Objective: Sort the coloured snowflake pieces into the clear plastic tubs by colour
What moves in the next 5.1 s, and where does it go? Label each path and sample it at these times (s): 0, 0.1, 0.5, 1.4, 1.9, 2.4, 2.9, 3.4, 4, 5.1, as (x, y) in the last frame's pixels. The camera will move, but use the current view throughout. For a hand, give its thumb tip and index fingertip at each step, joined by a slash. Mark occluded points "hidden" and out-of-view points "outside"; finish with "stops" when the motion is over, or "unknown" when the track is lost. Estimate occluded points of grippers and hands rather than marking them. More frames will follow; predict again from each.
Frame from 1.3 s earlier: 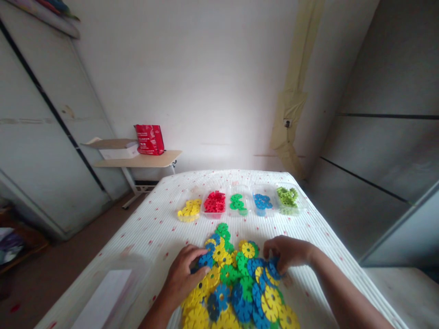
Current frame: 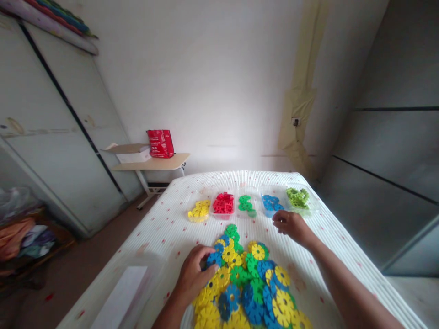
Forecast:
blue snowflake piece: (213, 260) (213, 260) (207, 253) (203, 251) stops
green snowflake piece: (264, 249) (264, 249) (264, 249) (277, 236) (282, 239) (273, 239) (265, 248) (262, 258) (261, 250) (258, 224)
left hand: (213, 266)/(216, 254) (213, 266)/(216, 254) (208, 260)/(211, 248) (204, 256)/(208, 245) stops
right hand: (277, 223)/(276, 225) (272, 229)/(271, 232) (269, 249)/(259, 245) (282, 236)/(277, 236) (286, 237)/(277, 235) (281, 240)/(275, 238) (273, 250)/(266, 249) (269, 270)/(258, 259) (272, 256)/(266, 249) (263, 229)/(263, 226)

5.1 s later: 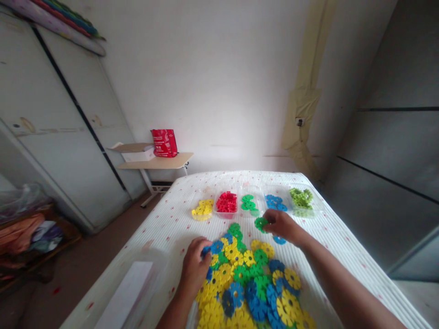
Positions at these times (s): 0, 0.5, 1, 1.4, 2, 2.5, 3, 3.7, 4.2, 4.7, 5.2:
blue snowflake piece: (279, 239) (279, 239) (279, 239) (279, 239) (279, 239) (279, 239) (279, 239) (279, 239) (276, 238) (269, 234) (245, 240)
green snowflake piece: (235, 228) (235, 228) (233, 231) (246, 237) (248, 235) (250, 231) (247, 237) hidden hidden hidden hidden
right hand: (266, 229)/(266, 225) (255, 219)/(249, 218) (237, 239)/(226, 236) (257, 241)/(242, 233) (258, 236)/(246, 232) (257, 234)/(252, 232) (250, 241)/(247, 236) (266, 212)/(259, 213) (284, 244)/(275, 235) (277, 237)/(272, 237) (253, 243)/(248, 241)

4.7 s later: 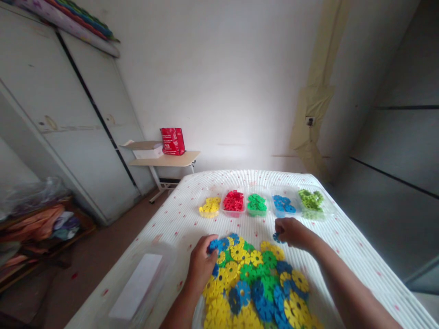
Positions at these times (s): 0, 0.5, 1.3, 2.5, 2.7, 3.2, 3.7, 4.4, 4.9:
blue snowflake piece: (213, 245) (217, 244) (229, 249) hidden hidden hidden hidden hidden hidden
blue snowflake piece: (277, 235) (253, 239) (237, 249) hidden hidden hidden hidden hidden hidden
blue snowflake piece: (223, 244) (223, 244) (232, 253) hidden hidden hidden hidden hidden hidden
yellow snowflake piece: (265, 247) (265, 247) (265, 247) (265, 247) (265, 247) (266, 245) (269, 242) (260, 251) (259, 257)
left hand: (214, 252)/(218, 238) (217, 250)/(217, 244) (227, 252)/(230, 251) (225, 254)/(232, 240) (223, 253)/(229, 243) (221, 248)/(225, 241) (223, 249)/(227, 237) (220, 249)/(223, 249) (221, 248)/(222, 249)
right hand: (285, 238)/(280, 237) (260, 243)/(256, 241) (240, 257)/(236, 255) (283, 250)/(273, 244) (285, 260)/(274, 248) (275, 249)/(260, 243) (276, 242)/(269, 241) (267, 257)/(254, 252) (265, 262)/(256, 257)

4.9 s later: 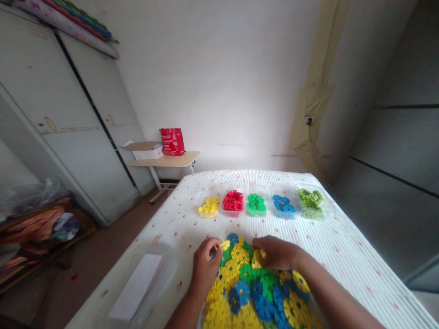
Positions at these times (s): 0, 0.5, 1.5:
yellow snowflake piece: (259, 257) (252, 244) (233, 249)
right hand: (264, 262)/(256, 257) (257, 250)/(256, 245) (242, 255)/(233, 245)

